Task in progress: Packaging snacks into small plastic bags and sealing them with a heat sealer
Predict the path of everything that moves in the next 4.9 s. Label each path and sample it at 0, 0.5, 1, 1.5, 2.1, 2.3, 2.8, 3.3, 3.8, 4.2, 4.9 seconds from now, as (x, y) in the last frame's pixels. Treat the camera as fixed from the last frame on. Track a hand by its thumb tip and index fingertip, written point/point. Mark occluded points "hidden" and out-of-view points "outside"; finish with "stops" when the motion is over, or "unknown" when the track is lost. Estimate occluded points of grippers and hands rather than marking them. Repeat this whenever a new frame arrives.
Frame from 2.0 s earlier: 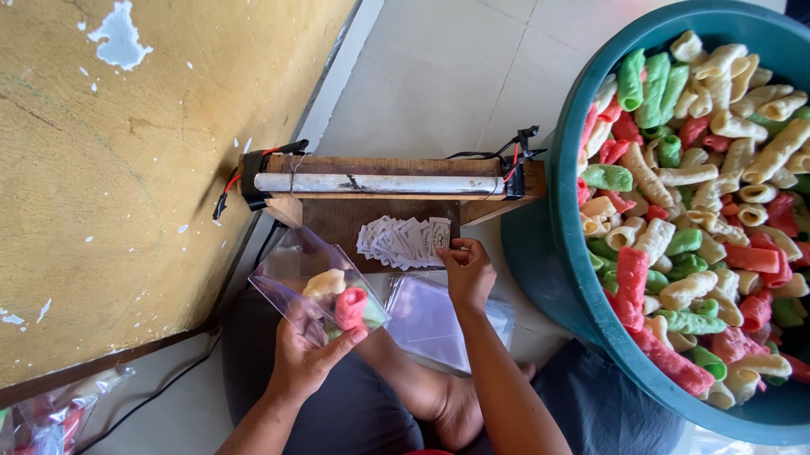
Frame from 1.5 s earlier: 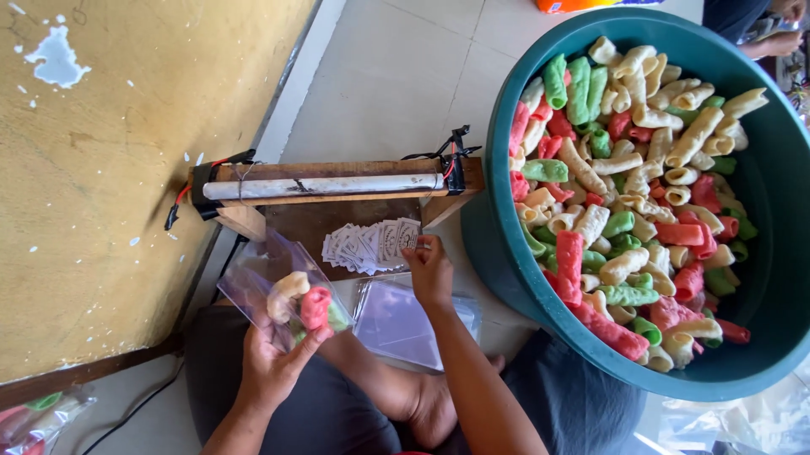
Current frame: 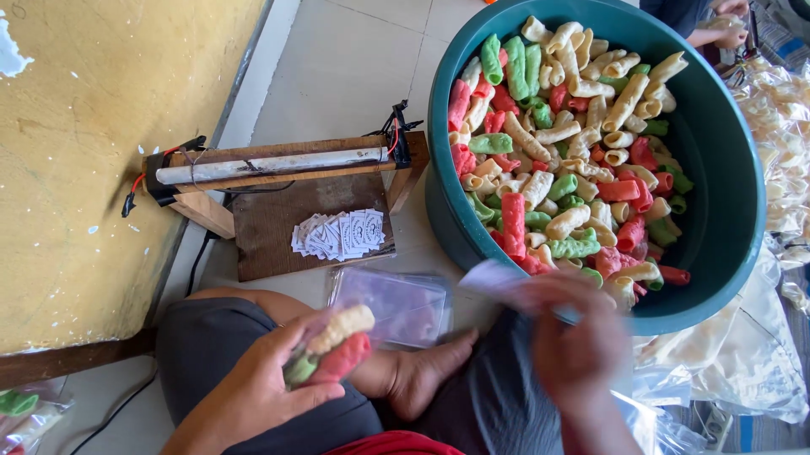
clear plastic bag with red, green and cream snacks: (329, 344) (359, 354) (377, 359) (367, 328) (320, 357) (322, 354) (319, 341) (334, 271) (354, 243) (355, 242) (264, 388)
small white paper label: (496, 281) (378, 367) (372, 377) hidden hidden hidden hidden hidden (340, 272) (341, 271) hidden
left hand: (338, 396)/(336, 320) (361, 406)/(366, 318) (375, 401)/(377, 321) (314, 373)/(311, 324) (281, 376)/(272, 368) (286, 377)/(277, 370) (274, 384)/(256, 389) (293, 282)/(295, 281) (309, 206)/(311, 209) (309, 205)/(311, 207) (162, 337)/(164, 314)
right hand: (538, 297)/(545, 291) (429, 395)/(425, 368) (416, 392)/(410, 365) (407, 375)/(389, 352) (387, 379)/(385, 360) (384, 378)/(384, 367) (384, 360)/(386, 358) (377, 259)/(382, 263) (396, 192)/(399, 198) (396, 191)/(400, 196) (417, 283)/(412, 268)

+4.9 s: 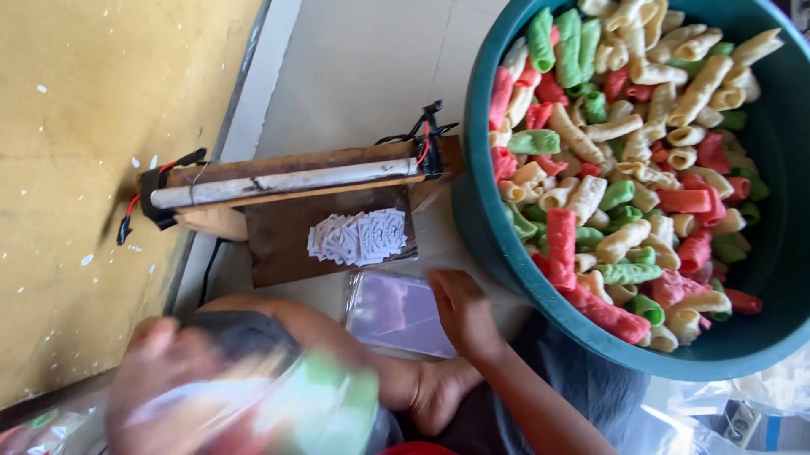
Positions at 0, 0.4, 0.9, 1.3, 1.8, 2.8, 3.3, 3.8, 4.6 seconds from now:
clear plastic bag: (402, 313) (409, 316) (433, 348) (399, 379) (430, 334) (481, 312) (468, 367) (424, 336) (509, 324)
handful of cream and red rolled snacks: hidden hidden hidden hidden hidden (596, 360) (536, 415) (429, 336) (480, 341)
left hand: (161, 355)/(164, 330) (409, 359)/(410, 309) (413, 384)/(408, 366) (391, 358)/(384, 297) (404, 350)/(420, 342) (519, 349)/(528, 310) (489, 421)/(514, 382) (437, 377)/(459, 344) (468, 369)/(480, 328)
right hand: (433, 289)/(428, 273) (440, 349)/(435, 334) (430, 426)/(454, 420) (564, 277)/(578, 261) (571, 199)/(561, 192) (560, 399)/(529, 365) (495, 417)/(550, 375) (451, 437)/(466, 381) (602, 182)/(606, 200)

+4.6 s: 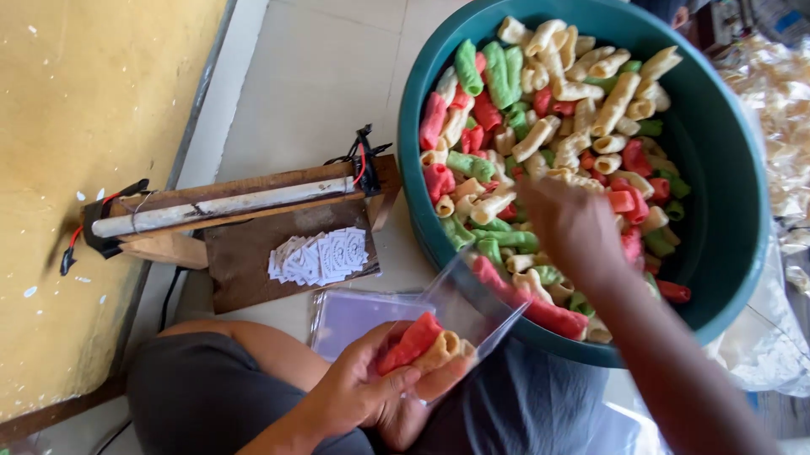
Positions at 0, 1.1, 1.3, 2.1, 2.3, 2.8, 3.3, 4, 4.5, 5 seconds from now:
clear plastic bag: (456, 331) (295, 422) (244, 374) (210, 349) (204, 363) (232, 348) (262, 352) (331, 388) (353, 399) (342, 403)
handful of cream and red rolled snacks: (428, 349) (287, 419) (247, 388) (230, 368) (221, 379) (244, 375) (270, 372) (311, 407) (332, 410) (328, 409)
small white paper label: hidden hidden hidden (369, 257) (356, 293) (367, 266) (371, 269) (408, 354) (469, 354) (419, 383)
left hand: (416, 376)/(428, 336) outside/(307, 388) (218, 441)/(278, 329) (246, 401)/(240, 353) (241, 417)/(230, 349) (234, 416)/(265, 321) (268, 406)/(285, 327) (314, 449)/(333, 365) (330, 432)/(350, 377) (336, 431)/(356, 370)
right hand: (534, 195)/(539, 211) (365, 260)/(359, 246) (378, 258)/(360, 228) (367, 258)/(366, 250) (348, 296)/(347, 291) (366, 279)/(366, 259) (385, 264)/(390, 263) (422, 378)/(434, 373) (514, 408)/(524, 398) (393, 435)/(387, 427)

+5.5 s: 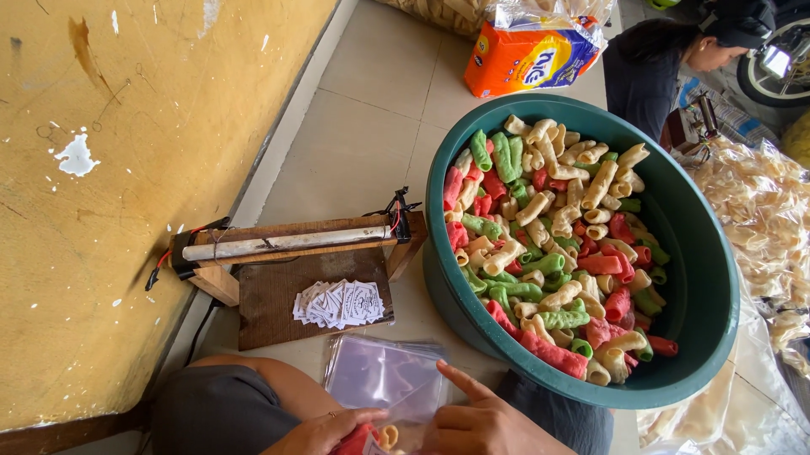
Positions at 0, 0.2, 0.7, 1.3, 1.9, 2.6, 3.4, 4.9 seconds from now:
clear plastic bag: (386, 430) (392, 419) (341, 387) (333, 413) (334, 398) (351, 295) (356, 297) hidden
handful of cream and red rolled snacks: (367, 440) (374, 425) (332, 383) (316, 397) (320, 388) (346, 307) (355, 306) hidden
small white paper label: (407, 436) (387, 448) hidden hidden hidden (343, 334) (352, 334) hidden
left hand: outside/(382, 415) outside/(385, 397) (323, 434)/(315, 371) (303, 432)/(295, 423) (282, 435)/(279, 431) (318, 259)/(323, 265) (320, 262)/(323, 265) unknown
right hand: (429, 444)/(442, 448) (427, 443)/(439, 443) (386, 426)/(366, 395) (389, 438)/(388, 424) (395, 419)/(384, 415) (394, 252)/(397, 259) (396, 249)/(400, 253) (419, 366)/(426, 333)

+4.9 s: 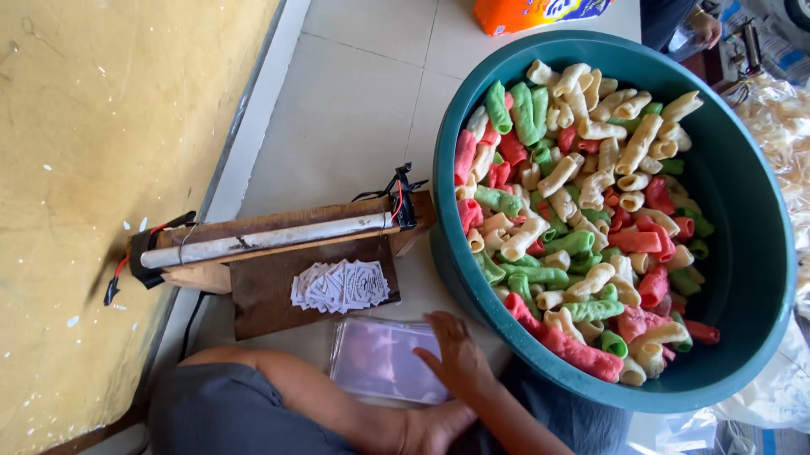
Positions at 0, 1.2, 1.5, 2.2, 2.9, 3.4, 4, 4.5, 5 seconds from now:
clear plastic bag: (390, 360) (406, 393) (367, 411) (359, 386) (377, 379) (418, 370) (447, 386) (434, 419) (394, 387)
handful of cream rolled snacks: hidden hidden hidden (577, 155) (563, 262) (545, 404) outside (440, 421) (384, 381)
right hand: (418, 352)/(425, 318) outside/(425, 447) (519, 350)/(506, 340) (597, 163)/(580, 121) (566, 226)/(555, 188) (499, 414)/(527, 411) outside (435, 444)/(442, 423) (440, 443)/(438, 426)

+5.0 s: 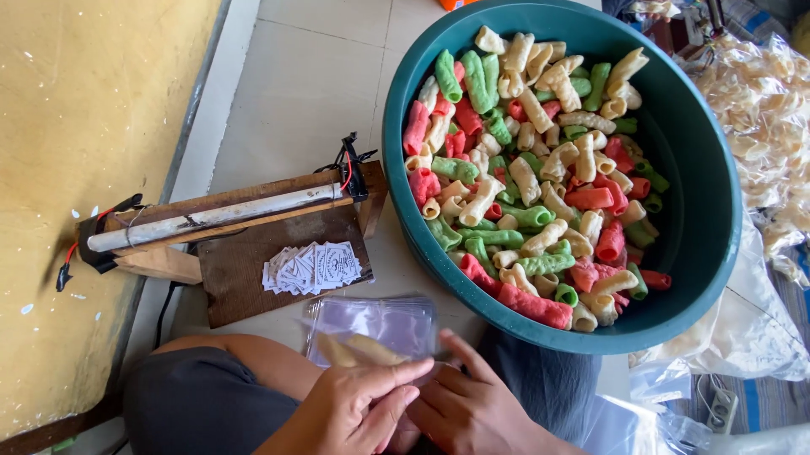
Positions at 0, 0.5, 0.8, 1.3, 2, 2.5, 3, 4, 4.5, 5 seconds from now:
clear plastic bag: (370, 359) (419, 375) (404, 330) (430, 329) (281, 382) (227, 353) (299, 364) (372, 363) (353, 394) (271, 380)
handful of cream rolled snacks: (359, 354) (413, 377) (404, 355) (406, 348) (270, 377) (217, 355) (276, 375) (343, 371) (327, 384) (267, 367)
red rolled snack: (589, 198) (589, 198) (589, 198) (458, 331) (292, 397) (232, 344) (341, 376) (385, 351) (343, 401) hidden
small white paper label: hidden hidden hidden hidden (323, 263) (348, 264) (298, 377) (377, 382) (342, 424) hidden
left hand: (407, 395)/(417, 356) (412, 406)/(399, 334) (409, 410)/(389, 368) (402, 401)/(406, 334) (288, 417)/(271, 351) (246, 373)/(213, 315) (304, 404)/(312, 345) (361, 432)/(371, 341) outside/(338, 357) (253, 412)/(253, 386)
right hand: (417, 409)/(415, 393) (426, 396)/(453, 411) (613, 197)/(606, 182) (493, 330)/(487, 309) (349, 284)/(343, 274) (352, 252)/(350, 243) (337, 378)/(336, 355) (394, 397)/(395, 362) (412, 403)/(387, 380) (338, 414)/(323, 388)

